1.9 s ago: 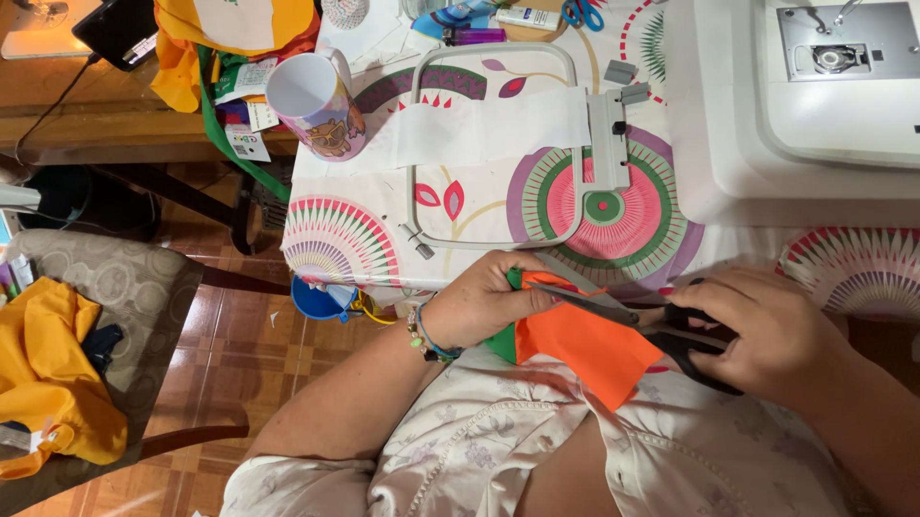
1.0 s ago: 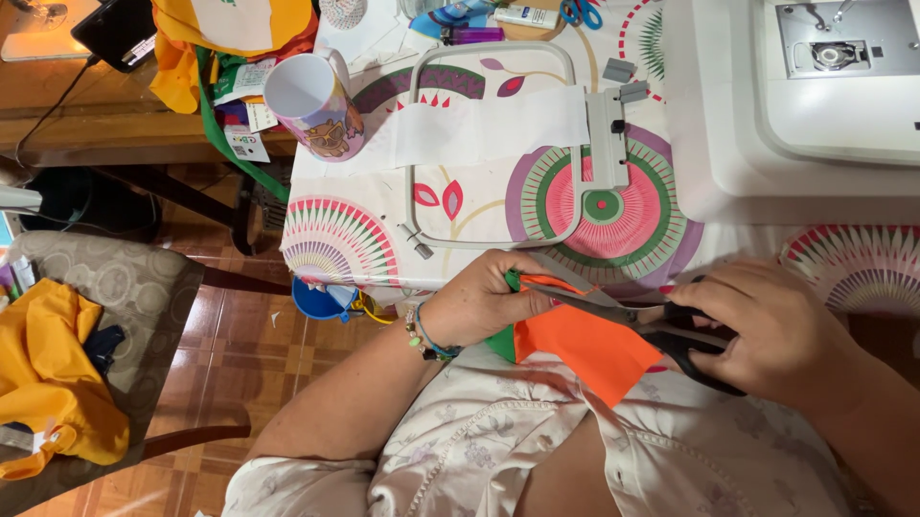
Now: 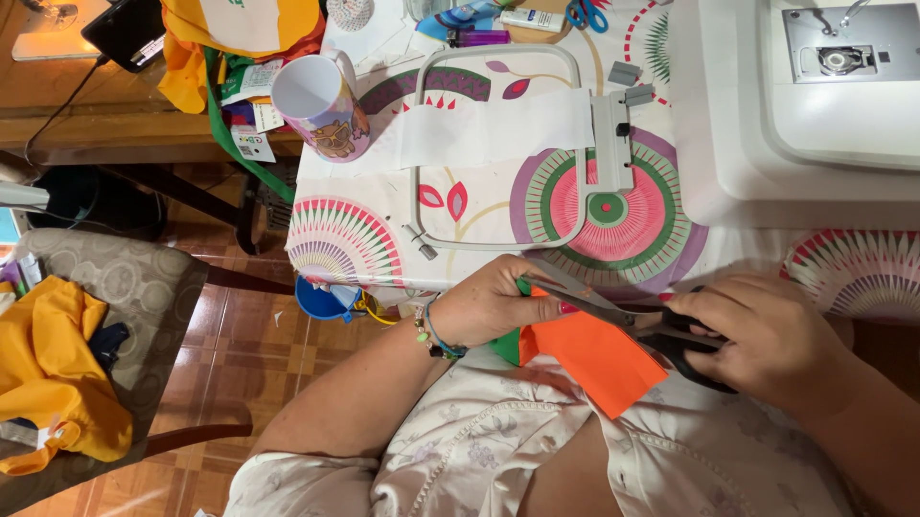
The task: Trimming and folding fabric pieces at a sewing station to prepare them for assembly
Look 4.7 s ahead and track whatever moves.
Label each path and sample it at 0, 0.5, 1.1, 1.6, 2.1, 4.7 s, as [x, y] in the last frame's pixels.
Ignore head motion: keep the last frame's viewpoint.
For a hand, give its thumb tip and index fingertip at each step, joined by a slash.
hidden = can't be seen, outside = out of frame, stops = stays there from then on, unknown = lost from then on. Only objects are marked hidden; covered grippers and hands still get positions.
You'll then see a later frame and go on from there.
black-handled scissors: [650, 326] [648, 325] [763, 313] [811, 346] [683, 343] [799, 266]
orange fabric piece with green band: [586, 348] [587, 345] [535, 333] [542, 336] [542, 329] [463, 332]
left hand: [566, 308]/[587, 293] [568, 307]/[584, 297] [530, 289]/[548, 285] [535, 300]/[547, 279] [538, 314]/[552, 257] [498, 271]/[523, 202]
right hand: [675, 334]/[676, 303] [677, 343]/[671, 304] [804, 352]/[781, 305] [808, 365]/[786, 320] [696, 369]/[662, 337] [827, 306]/[797, 271]

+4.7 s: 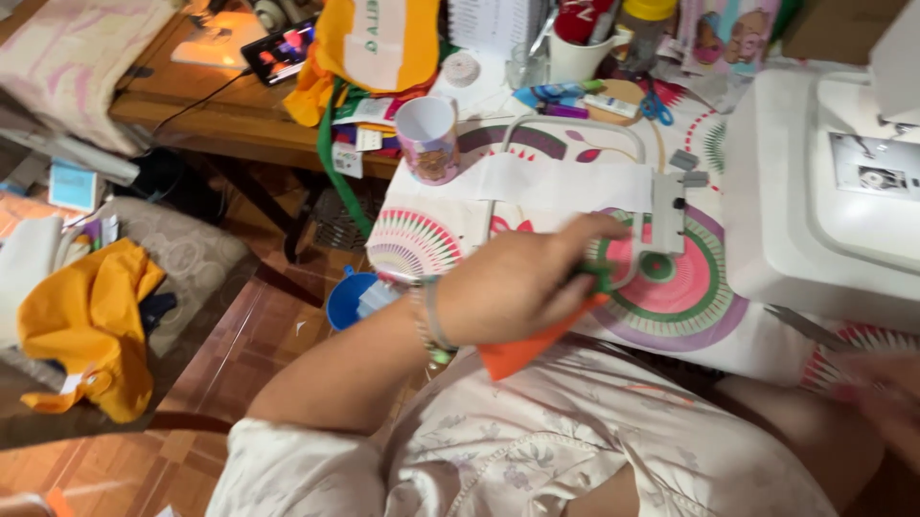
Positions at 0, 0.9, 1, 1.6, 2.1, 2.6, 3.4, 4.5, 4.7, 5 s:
black-handled scissors: [841, 346] hidden hidden [874, 353] stops
orange fabric piece with green band: [543, 330] [594, 323] [584, 305] [554, 254] [554, 255] [561, 243] [561, 235] [560, 242] [559, 244] [561, 252]
thin orange fabric scrap: [645, 388] [645, 388] [645, 388] [645, 388] [645, 388] [645, 388] [645, 388] [645, 388] [584, 374] [484, 352]
left hand: [584, 285]/[619, 231] [564, 320]/[577, 312] [542, 312]/[552, 300] [500, 176]/[493, 177] [472, 146]/[492, 168] [483, 174]/[482, 163] [480, 164]/[485, 148] [623, 383]/[628, 361] [617, 378]/[611, 376] [481, 341]/[475, 342]
right hand: [864, 397]/[836, 360] [640, 307]/[643, 303] [645, 289]/[648, 289] [673, 207]/[682, 209] [658, 212]/[662, 207] [671, 205]/[674, 197] [670, 198]/[673, 191] [668, 199]/[668, 196] [669, 205]/[666, 195] [666, 209]/[666, 199]

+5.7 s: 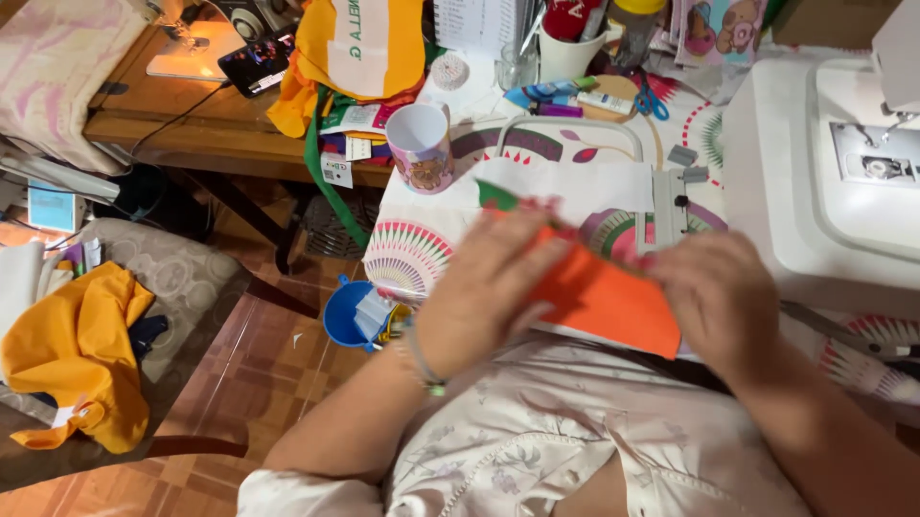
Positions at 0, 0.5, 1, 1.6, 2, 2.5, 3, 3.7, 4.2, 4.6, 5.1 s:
orange fabric piece with green band: [592, 284] [639, 321] [644, 345] [660, 319] [625, 284] [610, 188] [620, 209] [604, 273] [637, 305] [626, 313] [619, 292]
left hand: [556, 303]/[563, 244] [544, 292]/[548, 288] [605, 320]/[598, 343] [622, 331]/[616, 222] [568, 235]/[555, 226] [521, 163]/[515, 175] [534, 158]/[525, 173] [544, 229]/[527, 223] [655, 286]/[658, 247] [585, 245]/[585, 239] [540, 238]/[554, 237]
right hand: [669, 270]/[650, 270] [754, 269]/[757, 267] [649, 314]/[642, 311] [695, 266]/[678, 261] [700, 271]/[740, 235] [634, 341]/[624, 278] [589, 293]/[613, 247] [656, 259]/[661, 237] [647, 285]/[655, 273] [660, 307]/[661, 291] [682, 289]/[683, 291]

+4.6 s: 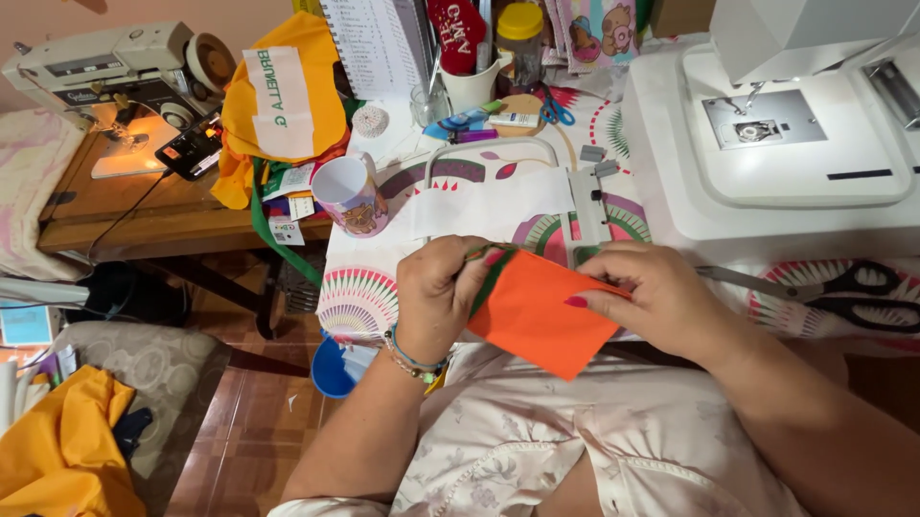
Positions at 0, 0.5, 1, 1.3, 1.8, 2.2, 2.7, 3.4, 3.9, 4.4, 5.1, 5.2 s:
orange fabric piece with green band: [546, 309] [539, 291] [550, 295] [584, 288] [605, 272] [605, 264] [604, 269] [609, 275] [602, 278] [651, 274] [566, 265] [586, 269]
left hand: [493, 255]/[495, 250] [455, 257]/[470, 253] [466, 246]/[482, 248] [519, 263]/[510, 262] [546, 248]/[541, 243] [592, 323]/[603, 285] [583, 365]/[594, 310] [577, 385]/[623, 323] [591, 336]/[617, 321] [641, 337]/[665, 318] [580, 339]/[601, 331] [589, 345]/[599, 334]
right hand: [576, 297]/[575, 282] [596, 276]/[599, 277] [620, 258]/[618, 259] [629, 242]/[631, 233] [587, 347]/[565, 316] [608, 374]/[585, 330] [621, 370]/[587, 325] [676, 377]/[640, 334] [558, 144]/[542, 139] [558, 102]/[547, 111] [565, 246]/[546, 243] [588, 289]/[567, 286]

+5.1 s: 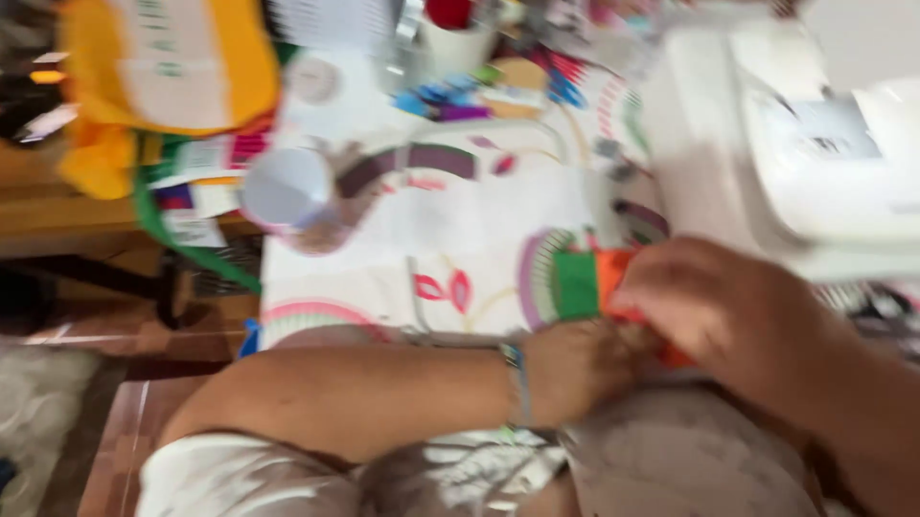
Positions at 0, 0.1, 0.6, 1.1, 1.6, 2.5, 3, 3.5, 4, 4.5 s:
orange fabric piece with green band: [604, 287] [624, 291] [660, 295] [672, 298] stops
left hand: [630, 387]/[649, 372] [634, 388]/[640, 370] [648, 378]/[677, 358] [672, 374]/[675, 354] [678, 360]/[677, 352] stops
right hand: [646, 295]/[616, 287] [687, 362]/[652, 351] [710, 369]/[695, 357] [704, 366]/[695, 358] [701, 368]/[695, 360] [702, 366]/[697, 360] [705, 367]/[701, 363] stops

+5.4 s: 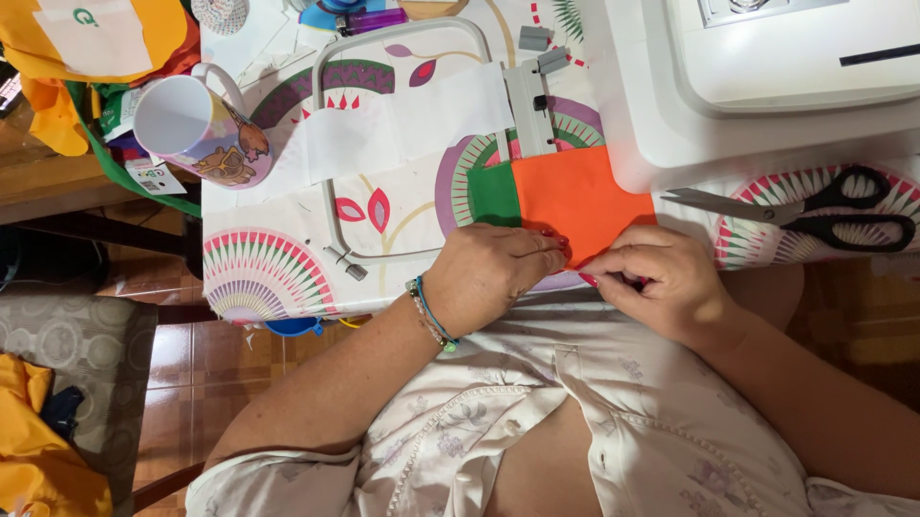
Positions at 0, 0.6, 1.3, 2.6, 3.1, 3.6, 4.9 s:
orange fabric piece with green band: [562, 201] [562, 201] [562, 202] [562, 201] [577, 212] [578, 222] [576, 246]
small sewing pin: [576, 269] [576, 269] [577, 269] [576, 266] [584, 266] [584, 273] [583, 300]
left hand: [556, 264]/[561, 263] [556, 264]/[562, 264] [556, 264]/[562, 263] [559, 260]/[562, 263] [565, 266]/[571, 267] [572, 278]/[579, 274] [561, 294]/[571, 297]
right hand: [593, 271]/[587, 264] [593, 272]/[588, 267] [594, 273]/[588, 266] [593, 263]/[587, 257] [601, 263]/[597, 259] [598, 275]/[597, 267] [627, 254]/[610, 249]

